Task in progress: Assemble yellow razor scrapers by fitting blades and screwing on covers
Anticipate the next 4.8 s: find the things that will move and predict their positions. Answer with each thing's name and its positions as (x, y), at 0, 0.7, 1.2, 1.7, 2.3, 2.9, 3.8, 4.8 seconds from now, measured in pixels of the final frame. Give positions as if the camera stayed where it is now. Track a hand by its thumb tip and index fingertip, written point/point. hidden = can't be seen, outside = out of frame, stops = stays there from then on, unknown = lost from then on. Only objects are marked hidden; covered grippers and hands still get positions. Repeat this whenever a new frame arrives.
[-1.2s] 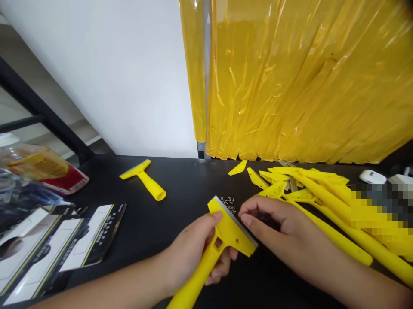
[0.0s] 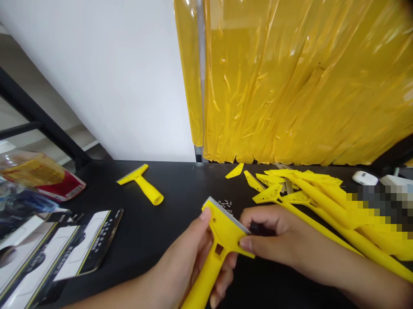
yellow razor scraper: (214, 260) (224, 275) (216, 253) (199, 239) (198, 234) (197, 233) (204, 250) (203, 250)
small screwdriver with dark red handle: (259, 228) (270, 220) (258, 216) (255, 222) (258, 214) (247, 231) (260, 207) hidden
left hand: (210, 208)/(233, 246) (233, 243)/(244, 234) (233, 224)/(236, 227) (220, 208)/(221, 214) (215, 201)/(216, 209) (213, 200)/(216, 203) (222, 215)/(224, 221) (223, 215)/(225, 233)
right hand: (238, 246)/(249, 250) (253, 216)/(235, 204) (236, 226)/(245, 236) (247, 220)/(238, 223) (247, 211)/(239, 211) (240, 231)/(224, 225) (248, 215)/(254, 221) (244, 216)/(256, 229)

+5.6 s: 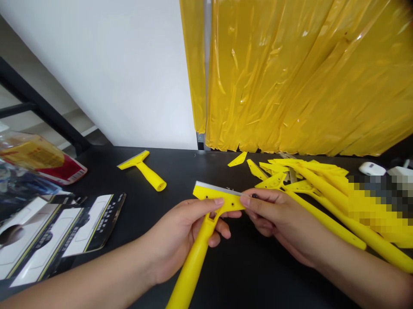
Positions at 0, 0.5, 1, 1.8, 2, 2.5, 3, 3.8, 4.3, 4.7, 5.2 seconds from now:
yellow razor scraper: (204, 235) (197, 232) (195, 231) (195, 230) (196, 228) (198, 228) stops
small screwdriver with dark red handle: hidden (268, 204) (253, 189) (253, 190) (262, 189) (265, 185) (264, 187) (265, 186) (267, 193) (266, 190) (267, 188)
small silver screw: hidden hidden hidden (231, 212) (234, 211) (226, 201) (227, 201) (226, 201) (227, 203) stops
left hand: (225, 199)/(239, 212) (220, 191)/(230, 209) (216, 190)/(223, 206) (217, 190)/(223, 207) (218, 192)/(221, 209) (221, 197)/(225, 214) (221, 197)/(226, 216) stops
right hand: (240, 198)/(240, 211) (258, 173)/(248, 185) (262, 172)/(255, 183) (258, 172)/(253, 185) (272, 168)/(264, 181) (280, 173)/(266, 181) (278, 174)/(265, 181) (281, 174)/(267, 181) (281, 183)/(268, 192) (274, 178)/(265, 189) (275, 172)/(268, 182)

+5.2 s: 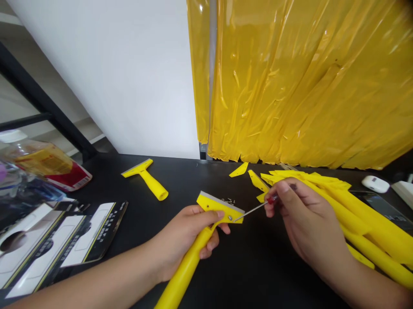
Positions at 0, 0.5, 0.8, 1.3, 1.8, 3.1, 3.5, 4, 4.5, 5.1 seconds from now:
yellow razor scraper: (198, 244) (198, 244) (199, 245) (201, 251) stops
small screwdriver with dark red handle: (269, 201) (273, 209) (272, 219) (270, 236) (258, 235) (283, 220) (269, 230) (264, 230) (267, 229) (263, 231)
left hand: (224, 211)/(228, 231) (224, 211)/(227, 231) (226, 212)/(230, 234) (230, 219)/(231, 239) (230, 220)/(231, 240) (228, 215)/(230, 236) (227, 216)/(230, 238) (228, 216)/(231, 238) stops
right hand: (277, 185)/(270, 195) (278, 199)/(272, 207) (275, 218)/(271, 215) (261, 238)/(266, 246) (269, 238)/(258, 240) (288, 223)/(284, 208) (279, 231)/(265, 225) (272, 236)/(261, 237) (266, 229)/(264, 239) (266, 241)/(262, 248)

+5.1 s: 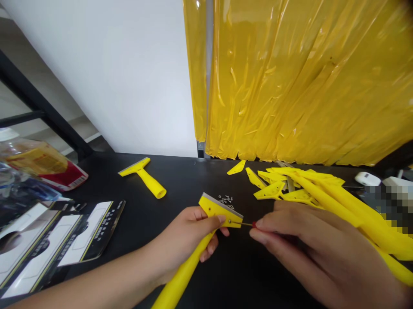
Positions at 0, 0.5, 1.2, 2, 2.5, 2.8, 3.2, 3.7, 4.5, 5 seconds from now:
yellow razor scraper: (200, 246) (200, 247) (200, 246) (198, 247) (201, 239) (194, 236) (196, 231) (191, 229) (191, 248) (190, 249)
small screwdriver with dark red handle: (259, 226) (259, 228) (256, 223) (261, 232) (265, 211) (263, 212) (253, 213) (250, 212) (261, 218) (255, 206)
small silver screw: (230, 221) (230, 221) (230, 220) (231, 222) (229, 210) (221, 198) (222, 196) hidden hidden hidden
left hand: (226, 216)/(227, 236) (226, 216)/(227, 235) (226, 215)/(228, 234) (226, 216)/(227, 236) (219, 204)/(226, 223) (213, 195)/(215, 198) (209, 193)/(215, 198) (203, 192)/(210, 199) (211, 210)/(206, 244) (208, 208)/(235, 224)
right hand: (262, 235)/(258, 242) (262, 239)/(261, 246) (267, 237)/(258, 219) (261, 244)/(257, 238) (271, 215)/(272, 218) (271, 208)/(263, 207) (256, 211)/(252, 211) (254, 211)/(249, 211) (274, 223)/(266, 214) (270, 202)/(260, 199)

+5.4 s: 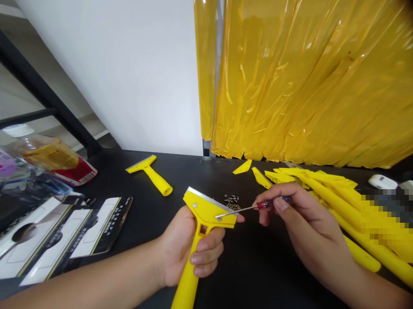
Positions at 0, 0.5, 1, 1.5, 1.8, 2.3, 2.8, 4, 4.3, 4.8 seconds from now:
yellow razor scraper: (197, 246) (196, 248) (193, 245) (192, 242) (191, 242) (192, 242) (200, 239) (204, 224) (202, 220) (209, 232)
small screwdriver with dark red handle: (261, 206) (263, 206) (261, 209) (254, 211) (252, 210) (252, 199) (261, 178) (259, 216) (258, 213) (286, 191)
small silver screw: hidden hidden hidden hidden hidden hidden hidden (231, 187) (228, 184) (243, 207)
small silver nut: (219, 218) (218, 219) (215, 212) (210, 204) (209, 204) hidden hidden hidden hidden hidden
left hand: (215, 208)/(243, 220) (215, 204)/(244, 223) (212, 204)/(226, 221) (210, 205)/(213, 218) (210, 205)/(226, 208) (209, 201)/(222, 207) (210, 189)/(221, 196) (207, 183)/(217, 188) (211, 186)/(216, 189) (223, 196)/(231, 208)
right hand: (276, 201)/(265, 199) (274, 204)/(266, 201) (277, 220)/(262, 213) (271, 226)/(249, 219) (266, 225)/(247, 217) (270, 214)/(248, 207) (264, 195)/(259, 176) (252, 220)/(249, 219) (256, 214)/(252, 216) (295, 185)/(289, 186)

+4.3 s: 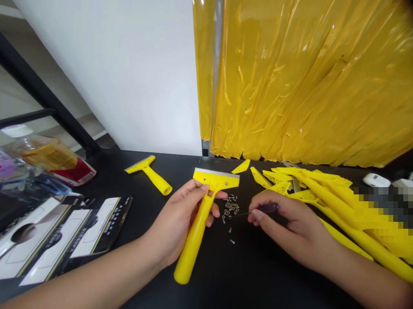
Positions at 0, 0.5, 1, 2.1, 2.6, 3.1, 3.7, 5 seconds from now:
yellow razor scraper: (201, 218) (209, 230) (214, 240) (219, 242) (221, 239) (223, 235) (223, 240) (207, 230)
small screwdriver with dark red handle: (256, 211) (283, 189) (271, 194) (259, 203) (259, 200) (257, 198) (256, 201) (262, 239)
small silver screw: (226, 183) (242, 205) (249, 219) (252, 228) (254, 223) (253, 218) (253, 221) (237, 203)
left hand: (210, 185)/(215, 188) (222, 195)/(229, 206) (234, 206)/(240, 219) (233, 209)/(236, 228) (228, 206)/(232, 214) (227, 205)/(232, 210) (230, 209)/(234, 216) (219, 194)/(218, 200)
right hand: (254, 212)/(250, 214) (291, 183)/(285, 185) (276, 192)/(270, 191) (245, 212)/(258, 222) (247, 206)/(255, 216) (247, 201)/(254, 212) (246, 206)/(255, 217) (252, 245)/(259, 247)

